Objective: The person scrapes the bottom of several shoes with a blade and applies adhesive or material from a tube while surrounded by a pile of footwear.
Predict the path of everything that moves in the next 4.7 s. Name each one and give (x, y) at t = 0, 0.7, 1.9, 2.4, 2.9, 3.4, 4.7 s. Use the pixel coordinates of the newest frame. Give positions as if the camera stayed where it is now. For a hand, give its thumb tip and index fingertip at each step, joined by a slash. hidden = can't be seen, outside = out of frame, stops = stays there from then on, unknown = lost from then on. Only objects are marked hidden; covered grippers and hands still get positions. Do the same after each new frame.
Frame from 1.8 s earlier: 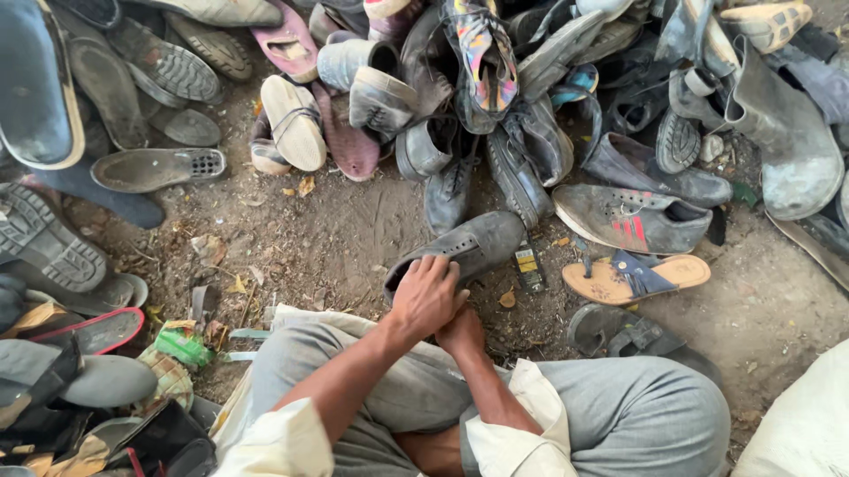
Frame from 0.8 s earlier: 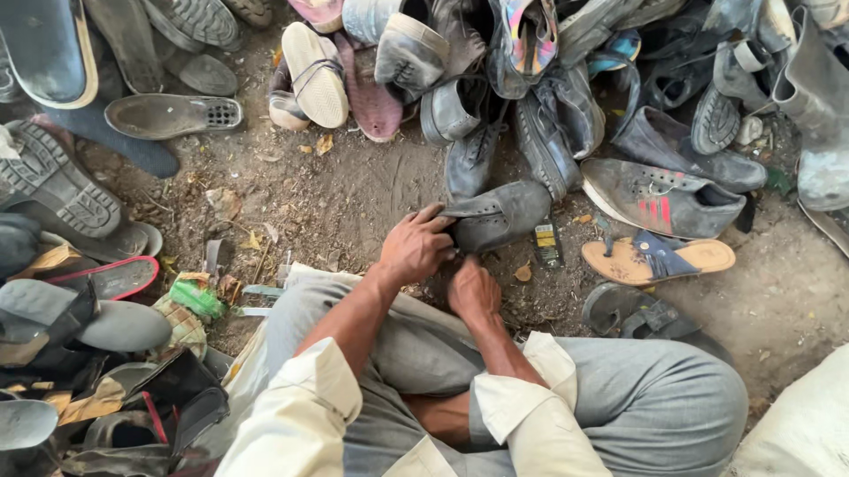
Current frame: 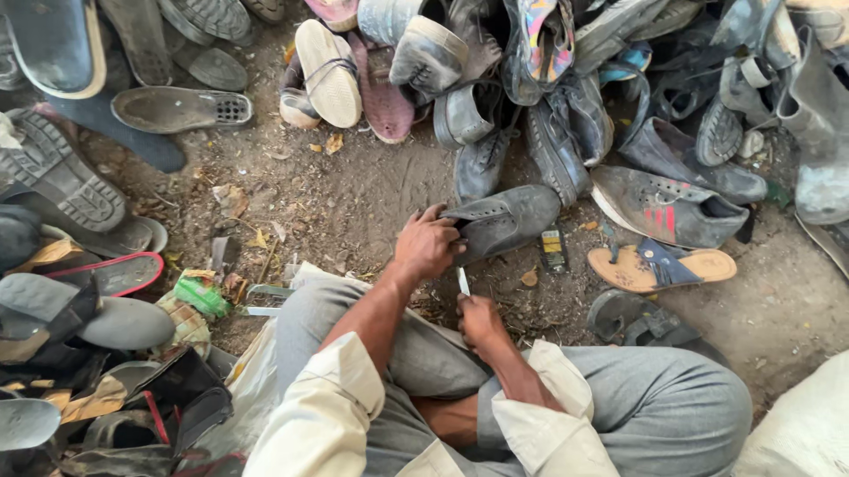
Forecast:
red-handled knife: (464, 291) (460, 295) (513, 242) (527, 125) (554, 82) (489, 129) (450, 22)
grey eyelet shoe (upper): (491, 225) (495, 227) (429, 195) (431, 220) (433, 202) (437, 193) (444, 200)
brown-grey ankle boot: (468, 80) (468, 80) (468, 80) (468, 80) (468, 80) (477, 58) outside
dusty blue-black laced shoe: (480, 162) (480, 162) (480, 162) (518, 106) (532, 64) (537, 85) (537, 85)
left hand: (466, 256)/(458, 246) (463, 253)/(456, 243) (463, 232)/(451, 235) (463, 237)/(453, 240) (468, 238)/(461, 239) (474, 236)/(466, 237) (481, 241)/(476, 238)
right hand: (462, 296)/(461, 312) (454, 297)/(452, 315) (515, 245)/(521, 247) (506, 133)/(533, 127) (528, 93)/(563, 84) (473, 136)/(491, 136) (443, 45)/(454, 21)

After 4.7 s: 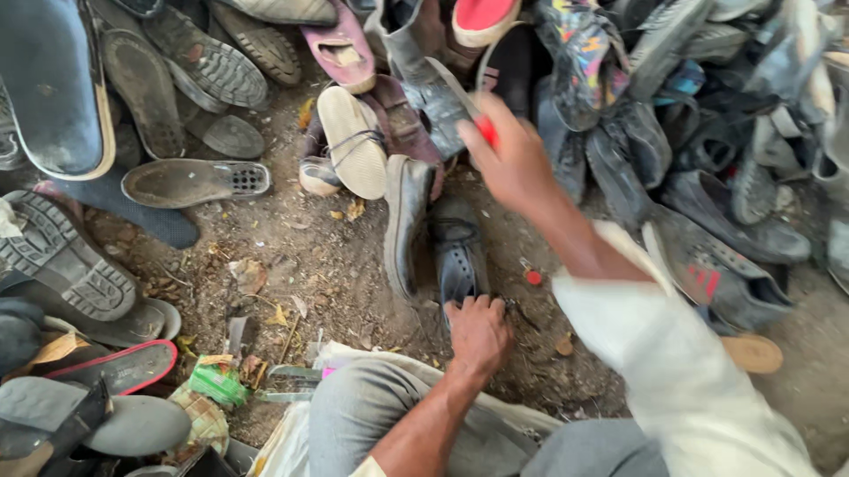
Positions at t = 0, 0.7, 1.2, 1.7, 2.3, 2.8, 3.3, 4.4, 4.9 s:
red-handled knife: (475, 114) (522, 314) (529, 326) (516, 306) (504, 317) (502, 345) (490, 358) (479, 347) (528, 338)
grey eyelet shoe (upper): (459, 265) (471, 252) (461, 253) (463, 253) (468, 251) (467, 240) (466, 256) (479, 257) (465, 293)
brown-grey ankle boot: (411, 40) (385, 83) stops
left hand: (508, 319)/(501, 315) (503, 299)/(497, 292) (494, 293)/(489, 290) (498, 298)/(493, 294) (495, 285)/(494, 286) (490, 277)/(488, 275) (485, 272)/(488, 276) (483, 329)/(492, 306) (525, 328)/(519, 323)
right hand: (470, 137)/(479, 112) (527, 326)/(523, 327) (531, 328)/(530, 326) (518, 312)/(521, 318) (506, 319)/(510, 326) (505, 356)/(506, 360) (492, 357)/(494, 365) (475, 351)/(468, 355) (525, 344)/(523, 343)

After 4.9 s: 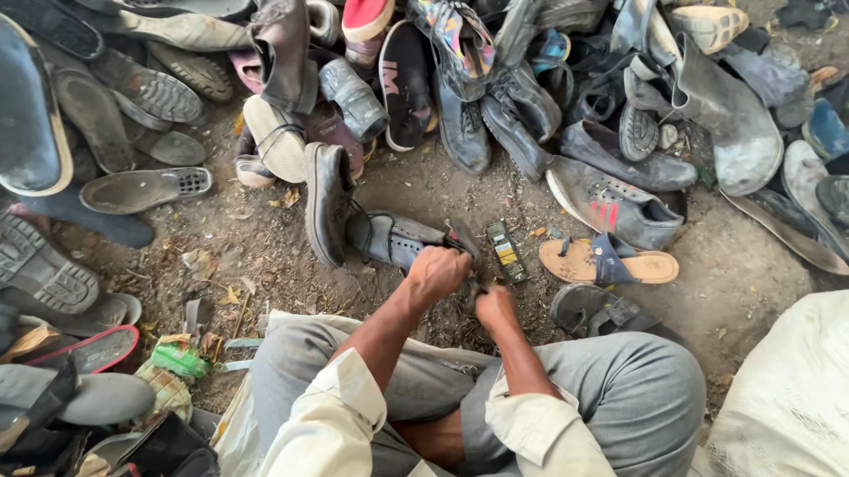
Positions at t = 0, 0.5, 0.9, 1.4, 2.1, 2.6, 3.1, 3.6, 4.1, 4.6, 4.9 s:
red-handled knife: (483, 288) (488, 277) (469, 268) (458, 298) (456, 292) (462, 276) (461, 258) (460, 276) (453, 276) (452, 301) (445, 327)
grey eyelet shoe (upper): (409, 244) (400, 270) (402, 266) (403, 262) (404, 260) (428, 262) (427, 255) (422, 257) (421, 251) stops
left hand: (464, 267)/(460, 265) (472, 261)/(472, 253) (465, 244)/(454, 239) (458, 230)/(453, 226) (465, 236)/(446, 229) (453, 242)/(446, 238) (447, 234)/(438, 235) (441, 228)/(435, 232) (437, 228)/(432, 231) (437, 224)/(431, 228) (435, 219)/(432, 222)
right hand: (480, 292)/(480, 293) (490, 281)/(490, 272) (469, 268)/(473, 277) (457, 292)/(462, 299) (456, 296)/(456, 298) (458, 273)/(462, 280) (462, 263)/(467, 273) (458, 275)/(463, 282) (454, 281)/(458, 288) (451, 304)/(454, 312) (445, 329)/(448, 344)

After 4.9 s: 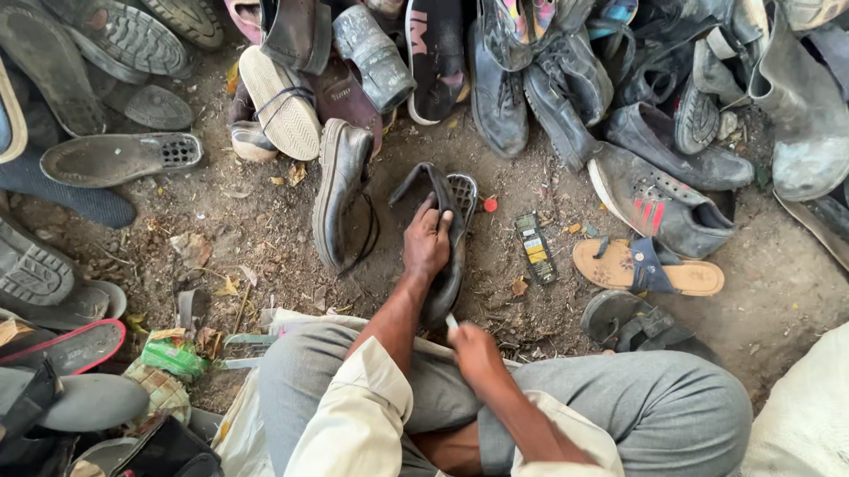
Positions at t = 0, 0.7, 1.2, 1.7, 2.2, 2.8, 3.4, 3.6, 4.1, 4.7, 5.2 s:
red-handled knife: (454, 327) (546, 273) (514, 273) (485, 285) (473, 301) (449, 298) (446, 298) (457, 288) (474, 278) (483, 253) (470, 263)
grey eyelet shoe (upper): (438, 246) (438, 235) (431, 237) (430, 223) (430, 222) (433, 223) (430, 230) (432, 221) (447, 227) (446, 224) (443, 216)
dark sole with grid heel: (452, 242) hidden hidden hidden hidden hidden hidden hidden (440, 251) (432, 248) (437, 241)
left hand: (448, 213)/(444, 215) (452, 226)/(437, 197) (455, 278)/(461, 260) (470, 244)/(466, 232) (474, 236)/(467, 226) (473, 223)/(465, 216) (463, 252)/(450, 214) (472, 230)/(449, 203) (486, 235)/(473, 232) (460, 209)/(448, 207) (457, 197)/(443, 203)
right hand: (454, 331)/(456, 346) (528, 298)/(523, 304) (512, 290)/(503, 286) (485, 291)/(483, 295) (475, 313)/(474, 321) (448, 307)/(443, 308) (444, 307)/(439, 314) (456, 298)/(450, 300) (471, 285)/(468, 286) (480, 257)/(481, 260) (463, 269)/(458, 277)

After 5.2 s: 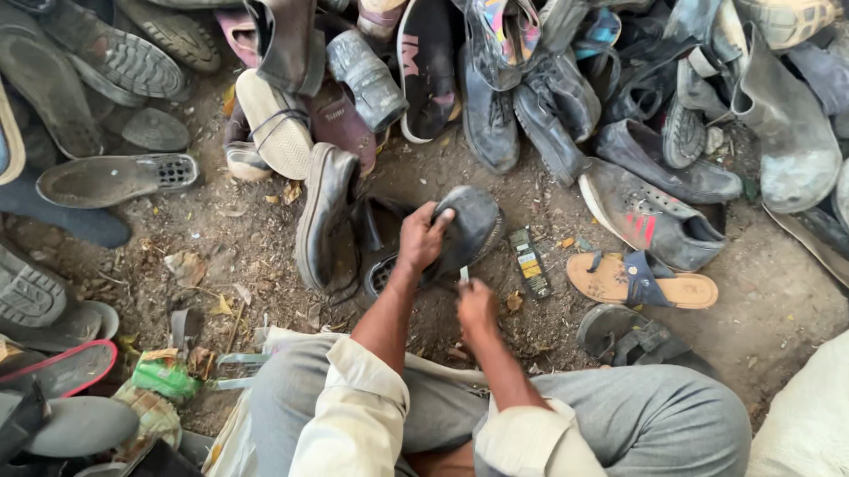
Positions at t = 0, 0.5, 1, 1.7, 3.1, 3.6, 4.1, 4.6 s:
red-handled knife: (466, 280) (444, 287) (431, 321) (428, 324) (517, 281) (495, 273) (511, 260) (508, 263)
grey eyelet shoe (upper): (438, 235) (434, 232) (426, 228) (419, 230) (281, 234) hidden hidden hidden
dark sole with grid heel: (432, 258) (432, 256) (432, 257) (430, 259) (445, 272) (445, 272) (437, 261) (443, 257)
left hand: (451, 215)/(438, 222) (445, 206)/(436, 214) (437, 201)/(432, 208) (427, 199)/(424, 205) (284, 263)/(286, 241) (345, 352)/(331, 325) (380, 300)/(365, 292) (413, 296)/(403, 248)
right hand: (459, 286)/(455, 294) (441, 296)/(438, 303) (432, 314)/(425, 321) (429, 328)/(421, 338) (514, 301)/(512, 305) (491, 288)/(489, 291) (503, 280)/(500, 281) (499, 281)/(494, 281)

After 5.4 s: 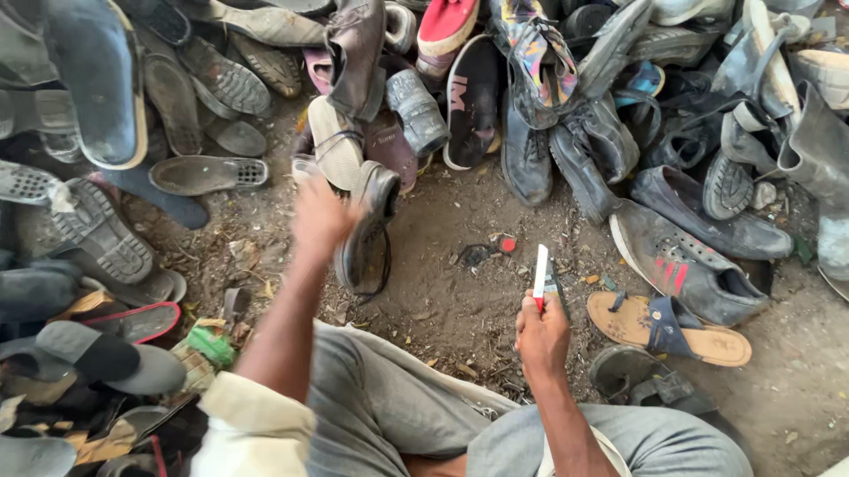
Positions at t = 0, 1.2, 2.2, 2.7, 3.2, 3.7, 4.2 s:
red-handled knife: (540, 282) (486, 286) (479, 281) (477, 277) (482, 281) stops
dusty black lace-up shoe with tan sole: (366, 228) (481, 243) (483, 244) (486, 247) (490, 248) (488, 243) (496, 252)
left hand: (356, 196)/(308, 163) (458, 280)/(454, 275) (463, 273)/(459, 270) (468, 281)/(461, 278) (471, 281)/(464, 279) (469, 281)/(463, 279) (474, 281)/(475, 276)
right hand: (526, 299)/(523, 295) (493, 302)/(497, 303) (482, 294)/(486, 300) (480, 283)/(485, 287) (483, 292)/(489, 297) stops

